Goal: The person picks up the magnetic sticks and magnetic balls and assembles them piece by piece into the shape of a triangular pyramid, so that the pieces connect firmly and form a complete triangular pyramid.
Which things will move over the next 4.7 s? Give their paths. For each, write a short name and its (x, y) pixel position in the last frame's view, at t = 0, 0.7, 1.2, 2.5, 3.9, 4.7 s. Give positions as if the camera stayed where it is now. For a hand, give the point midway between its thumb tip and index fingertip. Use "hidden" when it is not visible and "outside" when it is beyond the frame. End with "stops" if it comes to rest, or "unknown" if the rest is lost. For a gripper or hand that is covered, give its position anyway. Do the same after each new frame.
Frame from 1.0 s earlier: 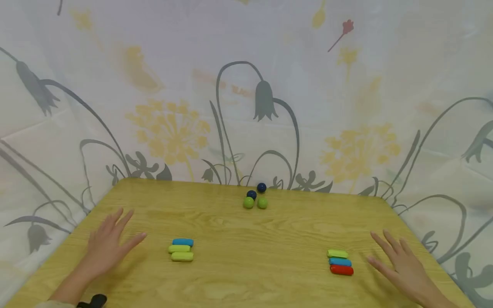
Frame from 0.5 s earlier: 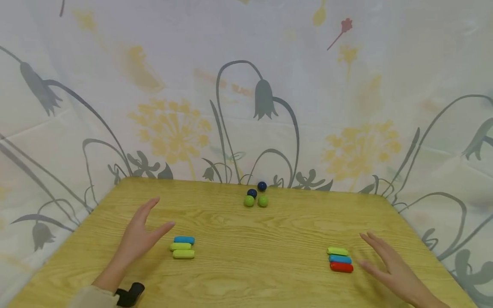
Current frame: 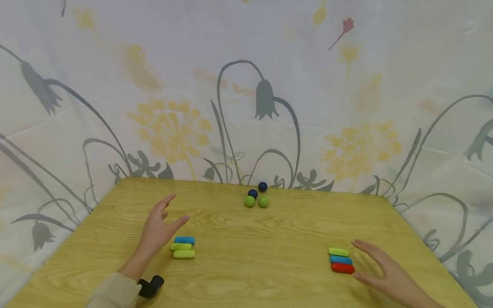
red magnetic stick: (343, 269) (343, 269) (343, 269) (332, 270) (302, 255) (286, 255)
green magnetic ball: (250, 201) (250, 201) (250, 201) (250, 201) (259, 225) (272, 247)
left hand: (186, 204) (205, 200) (220, 196) (244, 192) (265, 224) (279, 246)
right hand: (354, 255) (344, 269) (342, 271) (329, 269) (301, 255) (285, 253)

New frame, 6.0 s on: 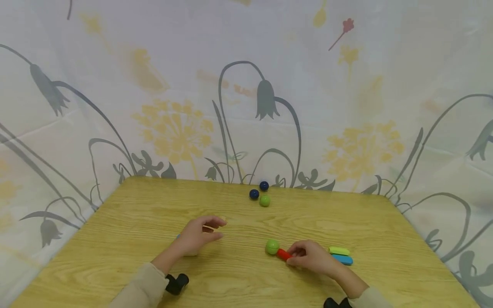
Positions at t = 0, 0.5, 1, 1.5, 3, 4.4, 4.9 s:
blue magnetic stick: (186, 238) (186, 238) (186, 238) (188, 238) (222, 232) (261, 261) (264, 270)
left hand: (227, 227) (200, 224) (191, 232) (189, 235) (225, 233) (265, 260) (264, 257)

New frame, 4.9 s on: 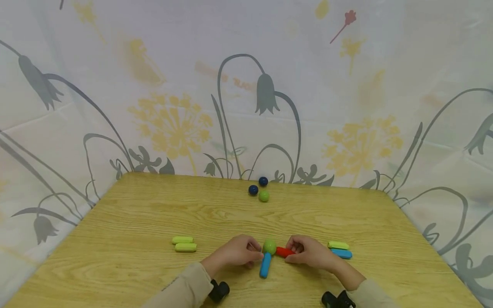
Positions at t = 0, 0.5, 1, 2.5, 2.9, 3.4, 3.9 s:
red magnetic stick: (285, 252) (272, 247) (267, 248) stops
green magnetic ball: (270, 247) (261, 258) (259, 260) (259, 262) (258, 261) (258, 263) (254, 263)
blue magnetic stick: (265, 265) (274, 275) (275, 275) (274, 277) (273, 277) (272, 279) (269, 278)
green magnetic ball: (263, 196) (263, 196) (263, 196) (269, 212) (274, 224) (280, 243) (277, 242)
left hand: (264, 253) (267, 261) (267, 263) (266, 264) (265, 265) (264, 265) (261, 265)
right hand: (287, 253) (279, 241) (276, 218) (267, 213) (274, 226) (278, 243) (278, 241)

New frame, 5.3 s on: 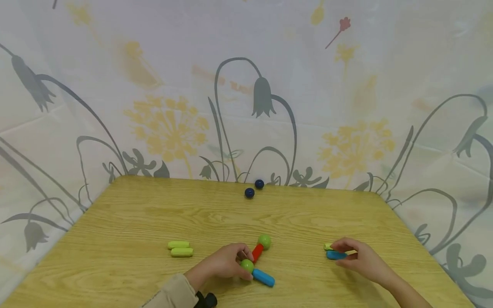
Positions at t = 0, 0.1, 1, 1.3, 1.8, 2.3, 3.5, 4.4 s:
blue magnetic stick: (337, 255) (337, 255) (330, 269) (318, 265) (302, 260) (287, 256) (274, 249) (274, 249)
right hand: (333, 252) (333, 253) (324, 267) (313, 262) (295, 254) (282, 249) (272, 238) (265, 216)

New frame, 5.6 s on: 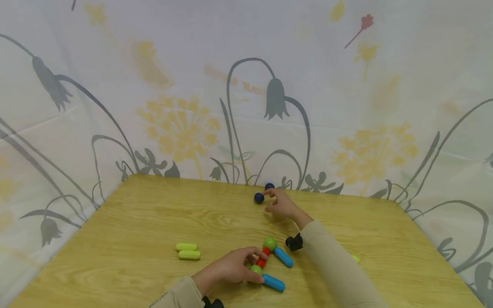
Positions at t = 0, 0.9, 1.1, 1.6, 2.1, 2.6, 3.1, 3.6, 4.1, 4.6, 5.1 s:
blue magnetic stick: (273, 282) (273, 282) (273, 282) (273, 282) (270, 278) (268, 271) stops
dark blue magnetic ball: (259, 198) (272, 223) (275, 230) (285, 251) (288, 268) stops
right hand: (265, 200) (269, 224) (272, 230) (283, 250) (285, 270) (285, 273) (284, 272) (291, 267) (317, 263) (337, 260) (347, 255)

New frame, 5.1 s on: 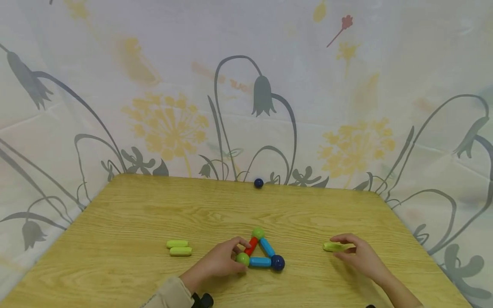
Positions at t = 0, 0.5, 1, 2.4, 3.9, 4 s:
yellow-green magnetic stick: (334, 246) (329, 250) (309, 248) (275, 248) stops
yellow-green magnetic stick: (177, 244) (177, 244) (177, 244) (177, 244) (201, 229) (211, 231)
left hand: (252, 257) (252, 257) (253, 257) (244, 250) (207, 227) (217, 228)
right hand: (332, 244) (327, 249) (307, 247) (275, 253) stops

